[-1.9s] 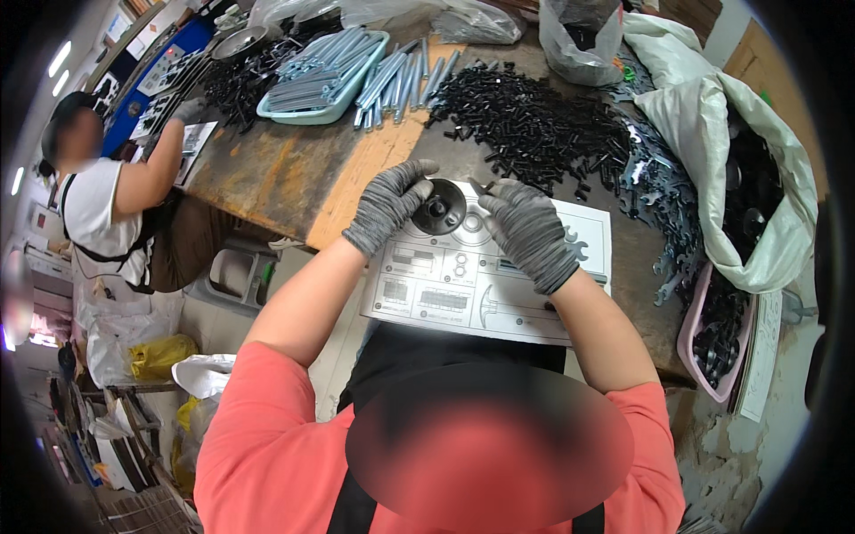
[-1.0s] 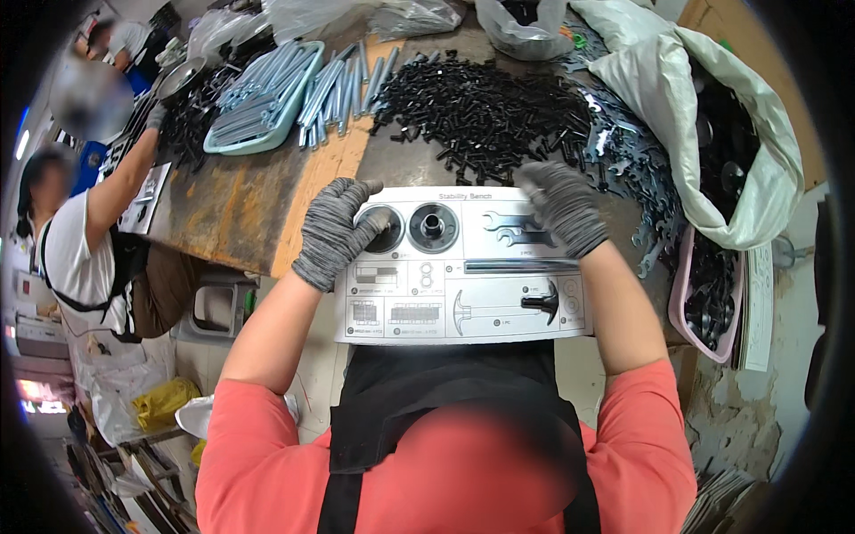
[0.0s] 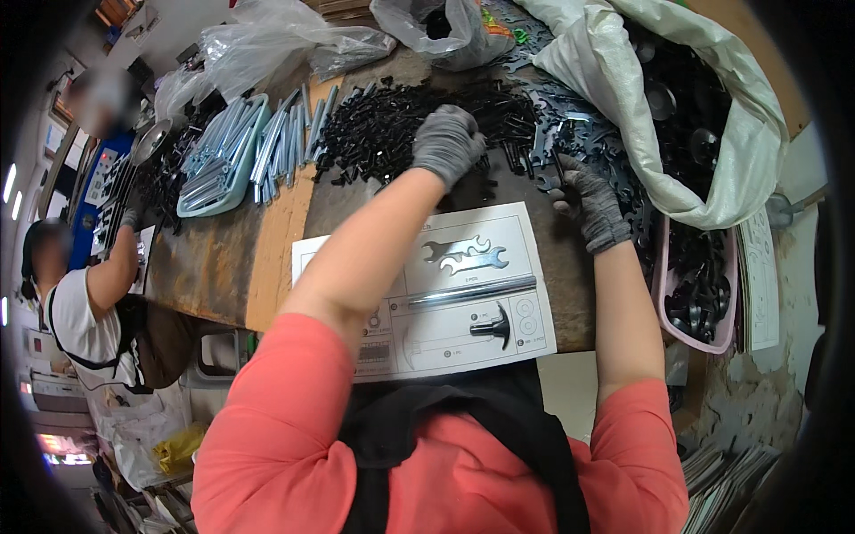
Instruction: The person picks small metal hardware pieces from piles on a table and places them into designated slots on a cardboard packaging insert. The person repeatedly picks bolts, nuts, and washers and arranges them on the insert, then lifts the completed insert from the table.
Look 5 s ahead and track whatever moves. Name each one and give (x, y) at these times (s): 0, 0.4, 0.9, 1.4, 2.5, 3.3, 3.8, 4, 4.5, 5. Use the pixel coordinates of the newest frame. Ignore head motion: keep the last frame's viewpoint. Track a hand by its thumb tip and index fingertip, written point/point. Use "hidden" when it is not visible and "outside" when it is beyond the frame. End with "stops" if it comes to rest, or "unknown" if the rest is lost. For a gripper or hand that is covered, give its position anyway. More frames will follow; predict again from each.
long black bolt: (476, 139) (294, 239) (317, 313) (321, 312) (337, 309) (330, 314) stops
long black bolt: (557, 166) (392, 279) (357, 318) (355, 318) (338, 318) (331, 321) stops
bunch of short black bolts: hidden hidden hidden hidden hidden hidden hidden (350, 170) (339, 343) (341, 349)
left hand: (480, 141)/(470, 131) (287, 199)/(295, 199) (313, 318)/(313, 310) (320, 313)/(314, 312) (336, 326)/(332, 303) (349, 186)/(351, 160) (360, 174)/(356, 163) (350, 179)/(350, 170) (328, 345)/(338, 327) (340, 362)/(335, 334)
right hand: (562, 175)/(556, 158) (402, 281)/(397, 268) (381, 322)/(382, 310) (375, 318)/(384, 309) (366, 318)/(366, 299) (515, 186)/(513, 164) (502, 186)/(503, 172) (500, 179)/(495, 166) (358, 345)/(351, 331) (352, 364)/(350, 353)

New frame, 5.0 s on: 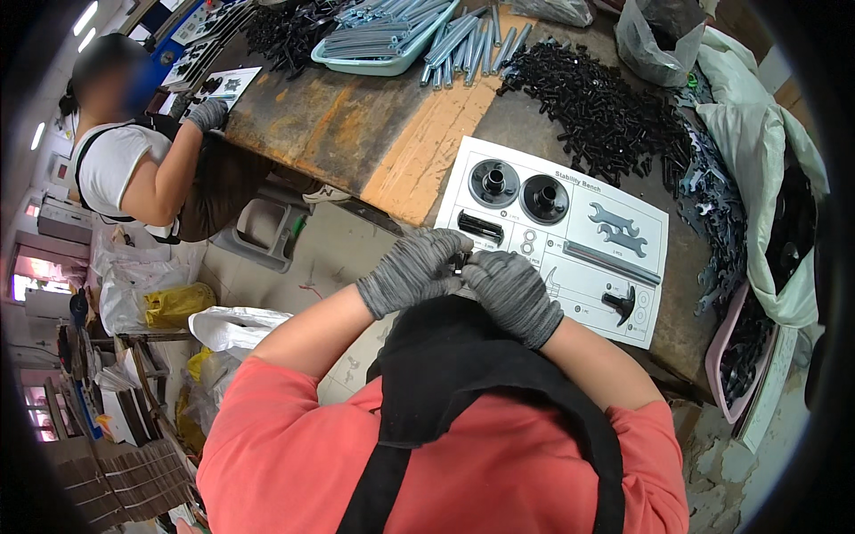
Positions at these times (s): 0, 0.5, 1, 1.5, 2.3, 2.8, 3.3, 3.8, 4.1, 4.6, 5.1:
white printed cardboard insert: (548, 243) (548, 243) (547, 246) (544, 245) (534, 242) (442, 214) (359, 174) (319, 151) stops
white printed cardboard insert: hidden hidden hidden hidden hidden (508, 217) (508, 217) (508, 217) (531, 234) (571, 242) (563, 243)
bunch of short black bolts: (460, 264) (461, 264) (446, 264) (245, 153) stops
left hand: (458, 277)/(467, 246) (465, 282)/(470, 247) (463, 283)/(462, 247) (429, 280)/(421, 246) (420, 260)/(418, 244) (305, 206)/(321, 194) (304, 201)/(319, 190) (267, 178)/(278, 168) (294, 167)/(283, 156) (485, 197)/(476, 166) (561, 163)/(575, 154)
right hand: (470, 284)/(471, 271) (486, 284)/(484, 269) (664, 291)/(669, 273) (658, 297)/(661, 268) (660, 305)/(655, 271) (575, 295)/(567, 253) (455, 243)/(442, 206) (570, 255)/(564, 221) (660, 276)/(666, 255) (664, 272)/(672, 254) (589, 174)/(592, 150)

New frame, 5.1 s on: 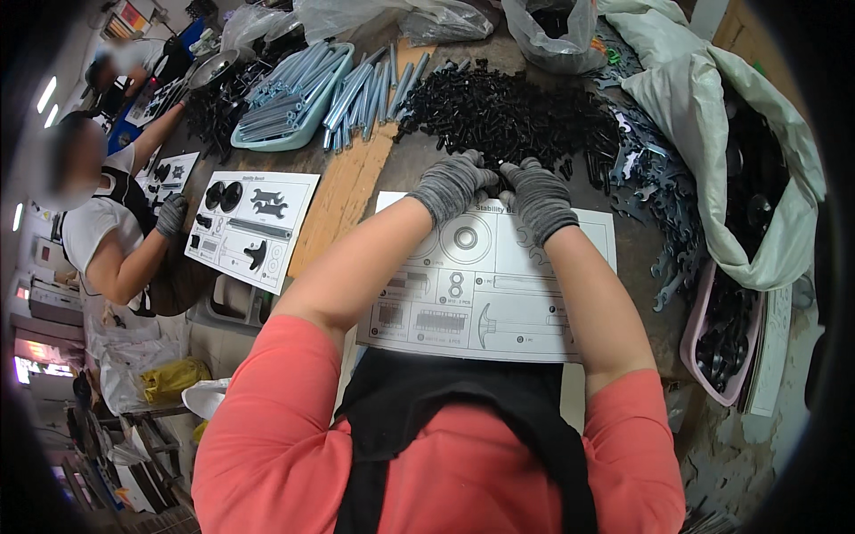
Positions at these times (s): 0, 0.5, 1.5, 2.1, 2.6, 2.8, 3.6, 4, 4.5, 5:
bunch of short black bolts: hidden (497, 179) (497, 177) (418, 301) (415, 309) (406, 314) (399, 317) stops
left hand: (478, 192)/(491, 178) (480, 192)/(489, 179) (472, 187)/(470, 176) (390, 295)/(410, 292) (402, 317)/(407, 287) (406, 326)/(410, 295) (409, 334)/(405, 295) (372, 134)/(354, 113) (369, 117)/(359, 110) (366, 106)/(364, 116)
right hand: (509, 196)/(509, 169) (529, 181)/(517, 172) (529, 175)/(530, 162) (437, 299)/(428, 292) (422, 327)/(441, 312) (417, 329)/(430, 318) (448, 334)/(448, 320) (500, 320)/(495, 303) (623, 199)/(631, 183) (607, 174)/(616, 167)

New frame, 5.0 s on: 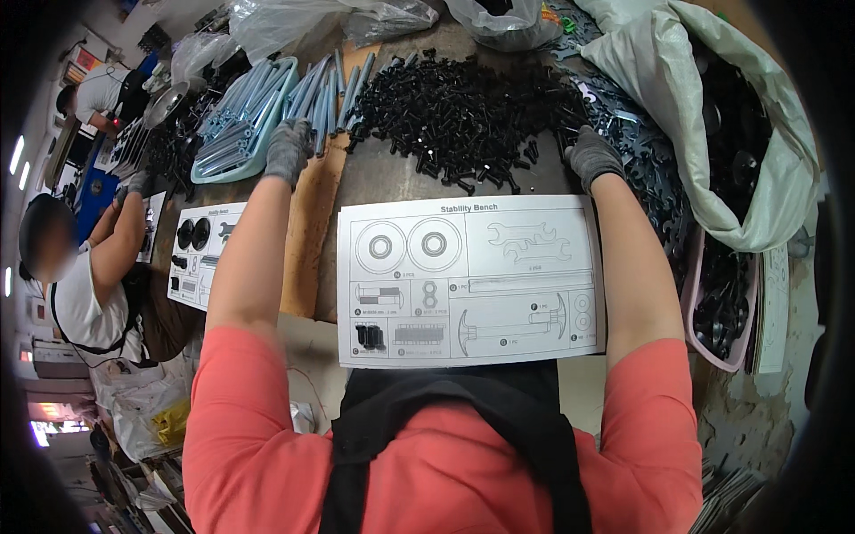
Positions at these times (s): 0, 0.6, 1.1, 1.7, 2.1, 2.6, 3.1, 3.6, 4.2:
pair of silver rods: (297, 113) (537, 280) stops
flat silver wrench: hidden hidden hidden hidden hidden (515, 220) (498, 204) (500, 219) (525, 231)
flat silver wrench: hidden hidden (576, 159) (596, 143) (625, 144) (500, 273) (584, 247) (535, 253) (538, 249)
left hand: (313, 121)/(313, 131) (480, 295)/(483, 271) (476, 292)/(474, 272) (472, 297)/(475, 271) (461, 288)/(472, 271) (480, 210)/(485, 190) (496, 211)/(493, 184) (466, 232)/(480, 213) (486, 237)/(504, 223)
right hand: (575, 148)/(584, 138) (579, 157)/(587, 148) (582, 155)/(590, 153) (609, 130)/(615, 129) (620, 119)/(632, 122) (554, 256)/(541, 251) (573, 217)/(574, 214) (557, 253)/(565, 233) (555, 253)/(566, 235)

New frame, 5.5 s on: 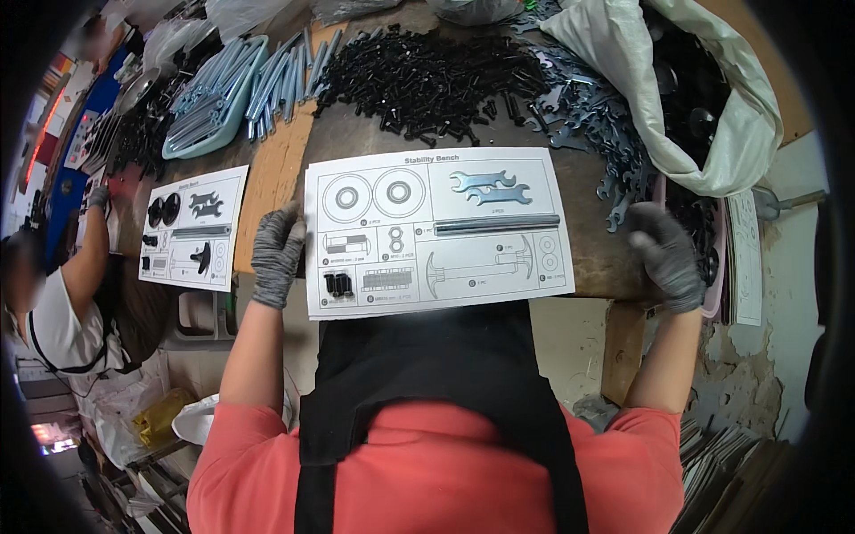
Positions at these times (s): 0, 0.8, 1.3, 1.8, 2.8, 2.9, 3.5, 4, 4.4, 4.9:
black round disc: hidden hidden hidden (680, 105) (343, 191) (348, 194) stops
long black bolt: hidden hidden hidden hidden hidden hidden hidden (515, 106) (449, 151) (332, 246)
long black bolt: hidden hidden hidden hidden hidden hidden hidden (520, 105) (473, 152) (389, 243)
left hand: (299, 226)/(294, 208) (309, 228)/(305, 212) (299, 233)/(298, 218) (300, 233)/(299, 221) (340, 182)/(336, 157) (351, 202)/(350, 173) (330, 194)/(317, 167) (315, 200)/(306, 177) (372, 200)/(369, 160) (319, 254)/(323, 242)
right hand: (634, 243)/(632, 217) (532, 276)/(521, 264) (691, 131)/(690, 97) (680, 105)/(685, 97) (399, 199)/(393, 167) (412, 199)/(406, 175) (504, 112)/(520, 104) (511, 118)/(529, 110) (416, 197)/(415, 178) (394, 249)/(398, 239)

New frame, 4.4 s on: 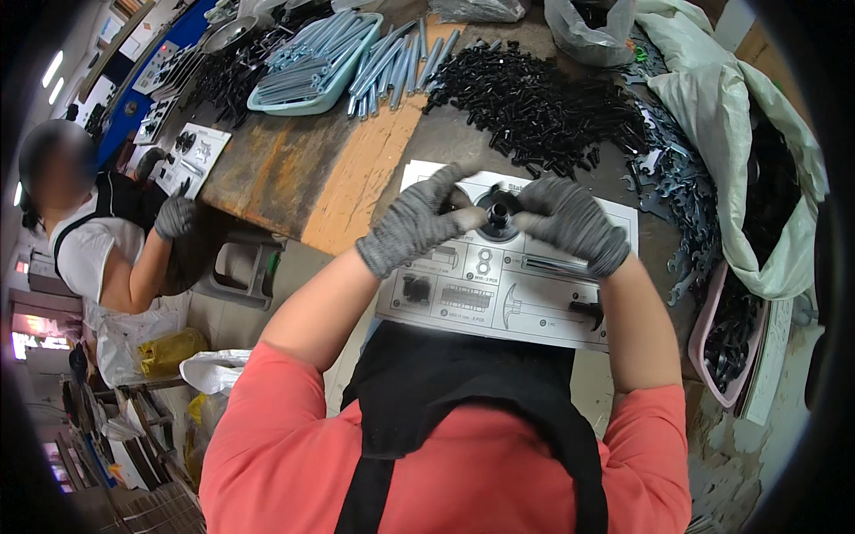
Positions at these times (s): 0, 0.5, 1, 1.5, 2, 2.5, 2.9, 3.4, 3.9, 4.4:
white printed cardboard insert: (510, 259) (510, 259) (510, 259) (510, 259) (510, 259) (510, 259) (510, 259) (512, 257) (507, 254) (430, 242)
long black bolt: (542, 183) (410, 245) (417, 262) (427, 252) (437, 243) stops
long black bolt: (565, 191) (469, 259) (464, 260) (458, 261) (453, 262) (436, 252) stops
left hand: (480, 220)/(480, 176) (397, 252)/(404, 240) (407, 256)/(394, 255) (419, 256)/(409, 252) (415, 245)/(420, 231) (415, 265)/(414, 234) (430, 307)/(428, 270) (380, 295)/(371, 266) (379, 298)/(378, 280) (294, 273)/(314, 252)
right hand: (517, 227)/(517, 207) (475, 268)/(478, 258) (473, 286)/(469, 265) (460, 276)/(462, 266) (472, 276)/(472, 264) (457, 281)/(456, 260) (538, 302)/(534, 286) (635, 290)/(638, 268) (635, 293)/(632, 257) (556, 287)/(551, 258)

